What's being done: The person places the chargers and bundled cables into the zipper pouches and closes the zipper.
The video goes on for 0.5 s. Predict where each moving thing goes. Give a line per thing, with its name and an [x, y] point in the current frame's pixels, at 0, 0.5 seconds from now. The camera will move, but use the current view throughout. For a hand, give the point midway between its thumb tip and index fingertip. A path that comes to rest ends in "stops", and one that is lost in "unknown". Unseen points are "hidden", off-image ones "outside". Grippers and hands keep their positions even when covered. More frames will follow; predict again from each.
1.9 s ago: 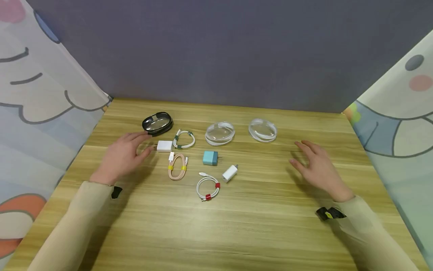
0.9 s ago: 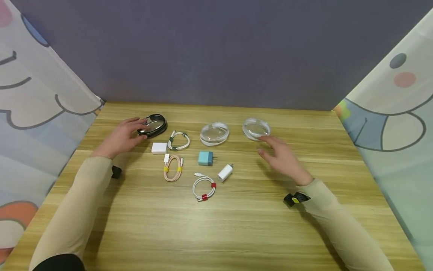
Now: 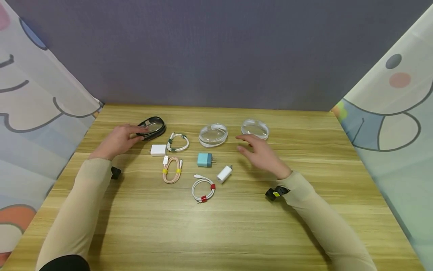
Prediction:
right hand: [236, 142] [222, 140]

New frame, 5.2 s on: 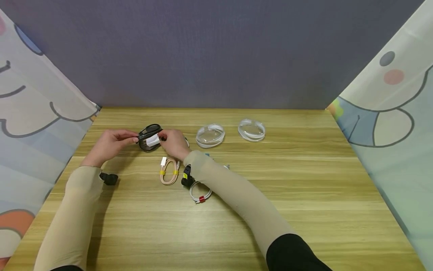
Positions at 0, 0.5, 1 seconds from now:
right hand: [154, 138] [154, 137] [162, 133]

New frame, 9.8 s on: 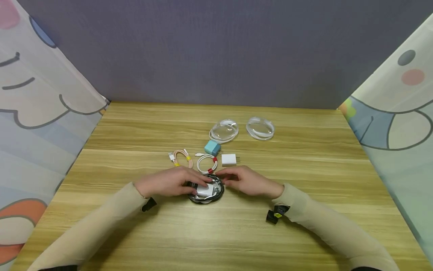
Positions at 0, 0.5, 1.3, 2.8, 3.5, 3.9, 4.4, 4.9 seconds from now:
black-rimmed clear zipper pouch: [206, 190] [216, 191] [218, 191] [220, 191] [223, 182] stops
white charger: [206, 190] [216, 193] [218, 194] [221, 191] [225, 184] stops
white cable with green ties: [208, 191] [218, 192] [220, 192] [222, 192] [224, 184] stops
left hand: [201, 194] [211, 205] [211, 200] [215, 199] [216, 190] [219, 195] [219, 192] [220, 192]
right hand: [218, 182] [225, 182] [227, 182] [242, 198] [242, 178] [242, 174] [245, 180] [243, 193]

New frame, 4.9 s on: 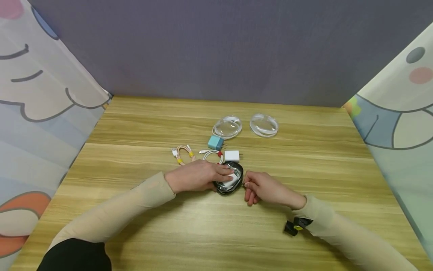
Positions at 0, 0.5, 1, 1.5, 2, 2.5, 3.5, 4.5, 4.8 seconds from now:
black-rimmed clear zipper pouch: [229, 178] [231, 178] [233, 179] [234, 179] [234, 178] [236, 179] stops
white charger: [230, 179] [233, 178] [234, 180] [234, 180] [235, 179] [237, 180] [238, 181] [239, 177] [240, 176]
white cable with green ties: [230, 179] [233, 179] [234, 180] [234, 180] [235, 180] [236, 181] [236, 183] [239, 180] [239, 180]
left hand: [223, 188] [225, 185] [227, 184] [226, 186] [226, 185] [228, 187] [231, 188] [233, 187] [233, 185]
right hand: [246, 190] [247, 178] [245, 173] [250, 180] [252, 186] [250, 172] [258, 181] [256, 174] [256, 172]

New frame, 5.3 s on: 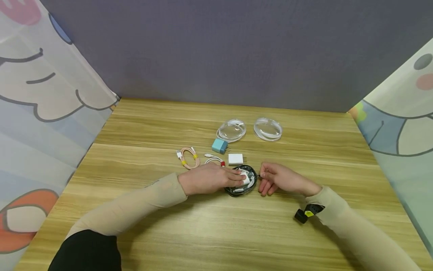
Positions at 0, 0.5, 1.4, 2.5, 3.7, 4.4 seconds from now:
black-rimmed clear zipper pouch: [241, 180] [241, 181] [229, 188] [162, 174] [148, 159] hidden
white charger: [244, 178] [243, 178] [232, 186] [164, 172] [146, 156] hidden
white cable with green ties: [242, 181] [242, 182] [232, 189] [164, 174] hidden hidden
left hand: [234, 187] [234, 187] [223, 203] [153, 187] [153, 157] [187, 151]
right hand: [263, 180] [262, 190] [264, 177] [268, 165] [255, 141] [241, 129]

